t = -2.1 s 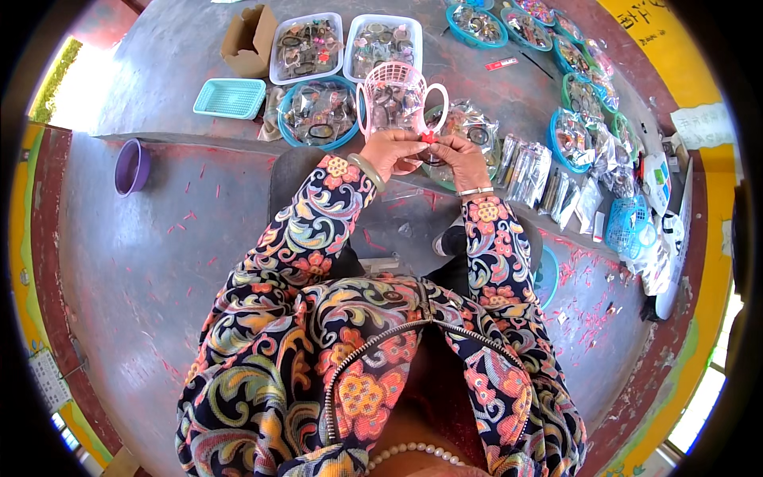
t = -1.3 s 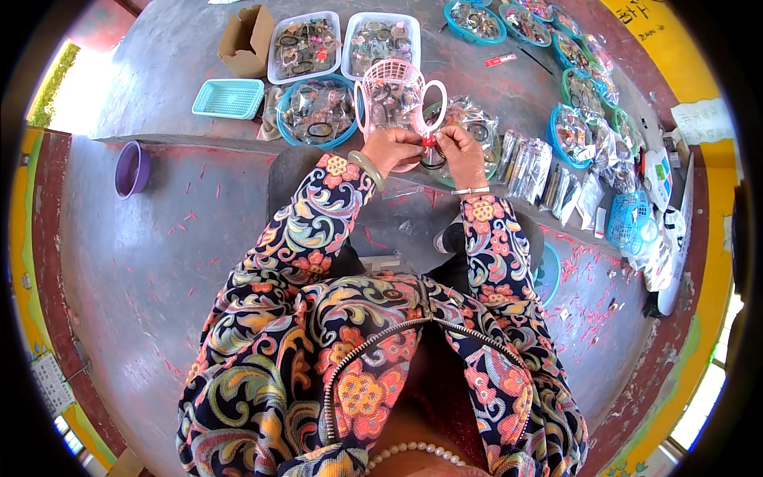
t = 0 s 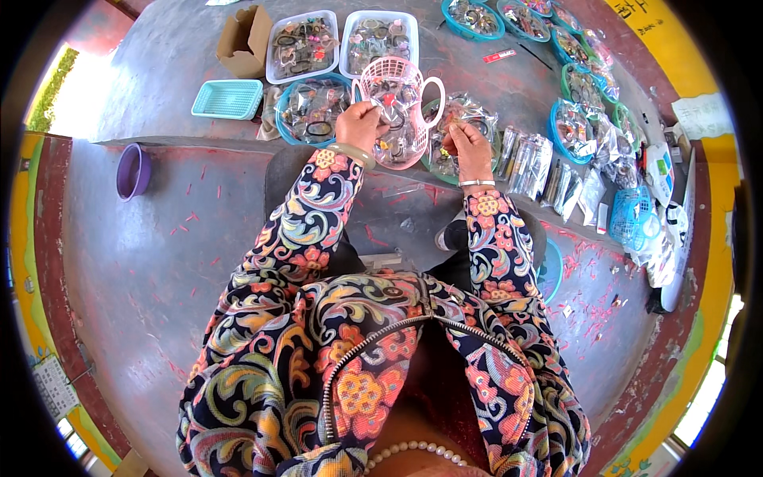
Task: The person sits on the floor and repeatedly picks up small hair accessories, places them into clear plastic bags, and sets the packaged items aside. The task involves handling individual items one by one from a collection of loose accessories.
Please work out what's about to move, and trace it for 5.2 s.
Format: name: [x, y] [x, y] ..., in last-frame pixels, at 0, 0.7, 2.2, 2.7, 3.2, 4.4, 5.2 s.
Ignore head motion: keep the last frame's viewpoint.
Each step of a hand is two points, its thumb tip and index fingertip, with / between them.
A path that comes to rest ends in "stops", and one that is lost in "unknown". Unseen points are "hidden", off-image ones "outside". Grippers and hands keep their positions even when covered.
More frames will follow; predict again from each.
clear bag with red-ornament hair tie: [389, 116] [398, 129] hidden hidden hidden [405, 132] [405, 132]
clear bag of black hair ties: hidden hidden [460, 154] [456, 137] [435, 152] [417, 193] [424, 196]
left hand: [377, 108]/[382, 110] [390, 122]/[392, 121] unknown
right hand: [455, 127]/[447, 131] [480, 125]/[475, 128] [466, 152]/[465, 155] [476, 142]/[471, 139] [474, 151]/[466, 153] [429, 193]/[428, 189] [432, 196]/[433, 189]

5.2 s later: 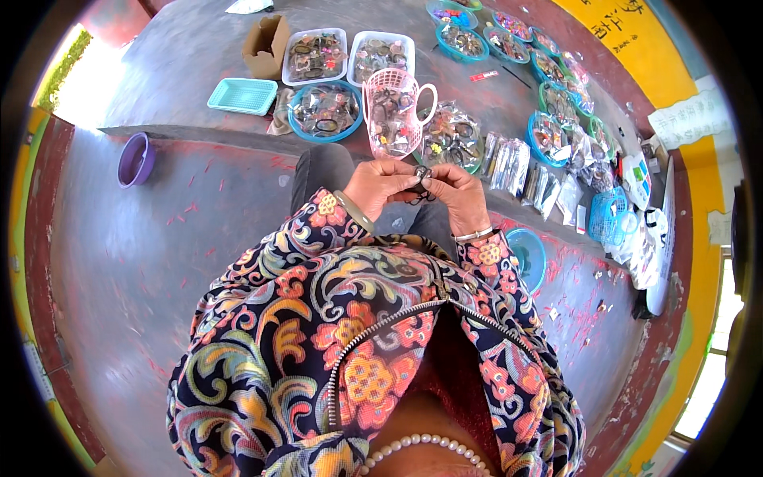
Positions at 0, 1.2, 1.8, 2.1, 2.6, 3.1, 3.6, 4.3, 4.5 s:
clear bag of black hair ties: [421, 182] [407, 189] [398, 175] [398, 173] [399, 172] [395, 187] [407, 140] hidden hidden
left hand: [412, 177]/[417, 175] [394, 175]/[402, 176] [389, 175]/[392, 172] [384, 168]/[388, 170] [383, 170]/[391, 171] [385, 174]/[393, 181] [377, 201]/[383, 205] [379, 210]/[387, 212] [379, 209]/[386, 211]
right hand: [429, 182]/[429, 176] [420, 181]/[421, 180] [425, 175]/[419, 182] [412, 186]/[414, 184] [415, 180]/[414, 177] [407, 190]/[405, 190] [423, 141]/[420, 142] [473, 162]/[471, 162] [444, 175]/[447, 178]

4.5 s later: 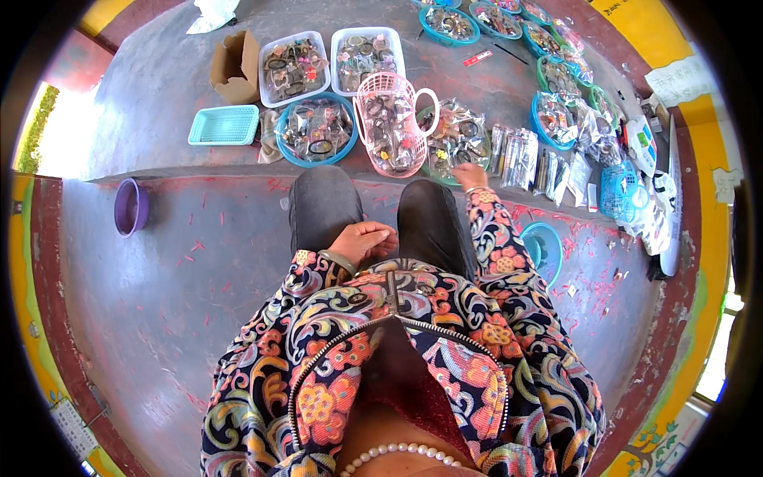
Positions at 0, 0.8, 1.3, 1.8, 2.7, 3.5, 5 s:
clear bag with pink hair tie: hidden [465, 150] [466, 142] [398, 185] [390, 185] [376, 189] [353, 184]
left hand: [384, 233]/[392, 232] [398, 225]/[405, 225] [401, 210]/[409, 211] [392, 193]/[396, 189] [382, 187]/[384, 187] [380, 196]/[380, 189] [356, 194]/[356, 182]
right hand: [452, 171]/[455, 173] [468, 145]/[467, 146] [492, 137]/[485, 135] [437, 177]/[430, 178] [401, 191]/[401, 189] [392, 197]/[390, 177] [370, 180]/[371, 180]

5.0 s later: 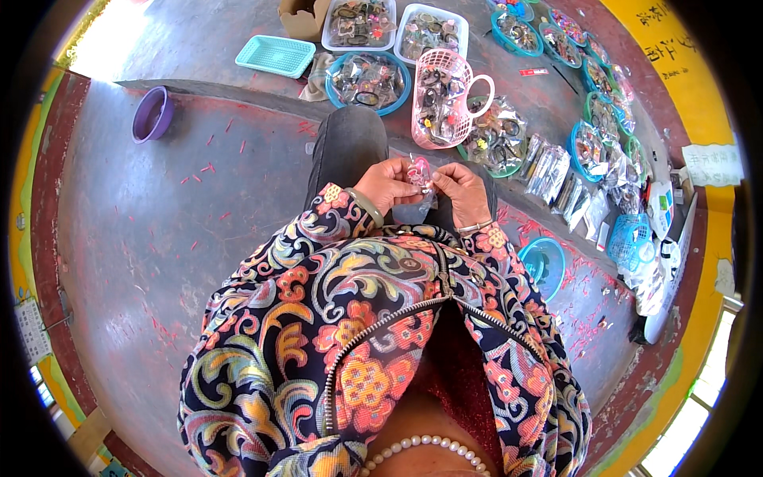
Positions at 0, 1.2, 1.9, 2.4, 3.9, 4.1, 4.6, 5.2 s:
clear bag with pink hair tie: [418, 174] [410, 161] [401, 168] [404, 167] [396, 163] [398, 166] [414, 151] [433, 108]
left hand: [419, 185]/[422, 173] [408, 168]/[411, 164] [407, 172]/[406, 169] [410, 175]/[411, 169] [396, 155]/[393, 161] [393, 150]/[393, 159] [382, 145]/[386, 151] [391, 160]/[398, 164]
right hand: [436, 176]/[437, 176] [424, 173]/[423, 171] [419, 170]/[415, 170] [421, 166]/[417, 165] [416, 165]/[416, 167] [417, 166]/[417, 168] [437, 154]/[435, 155] [452, 105]/[446, 109]

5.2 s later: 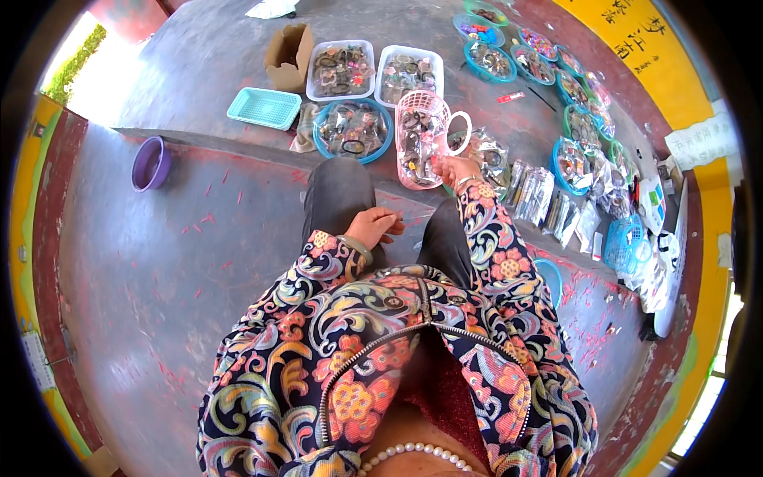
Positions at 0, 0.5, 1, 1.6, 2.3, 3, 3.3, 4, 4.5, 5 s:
clear bag with dark-ornament hair tie: hidden hidden hidden hidden [475, 192] [469, 202] [422, 205] [403, 237] [403, 237] hidden
left hand: [393, 217]/[400, 219] [395, 221]/[400, 224] [402, 225]/[407, 228] [410, 227]/[415, 231] [414, 230]/[420, 233] [424, 221]/[429, 225] [415, 210]/[423, 214] [365, 198]/[367, 190] [330, 220]/[337, 199] [334, 215]/[342, 198]
right hand: [444, 156]/[439, 161] [499, 187]/[495, 187] [482, 192]/[477, 198] [481, 192]/[478, 199] [486, 183]/[480, 187] [505, 211]/[494, 210] [465, 223]/[453, 221] [451, 217]/[447, 219] [421, 246]/[420, 244] [396, 248]/[393, 245]

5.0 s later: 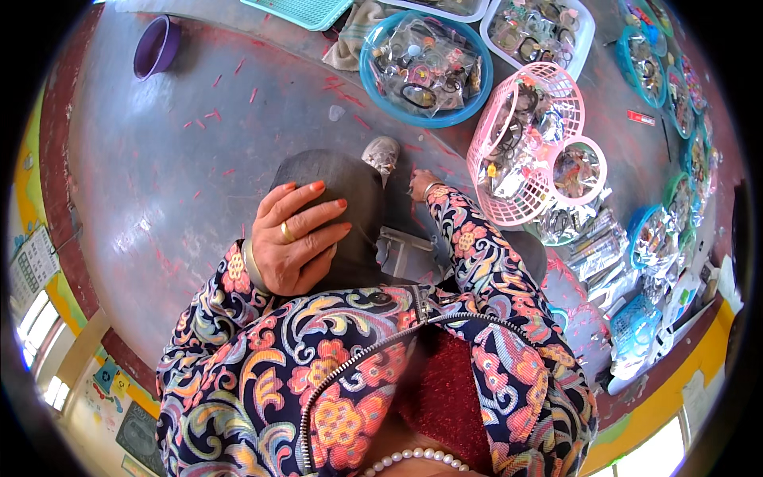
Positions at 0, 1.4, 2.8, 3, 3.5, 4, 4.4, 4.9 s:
left hand: [324, 243]/[342, 227] [339, 243]/[359, 232] [417, 332]/[427, 322] [423, 338]/[432, 323] [428, 333]/[435, 313] [429, 323]/[431, 313] [424, 316]/[425, 304] [423, 317]/[432, 299]
right hand: [414, 195]/[413, 187] [429, 198]/[423, 193] [438, 337]/[444, 318] [446, 331]/[450, 321] [441, 324]/[444, 314] [454, 319]/[454, 311] [439, 321]/[441, 313] [447, 313]/[449, 307]

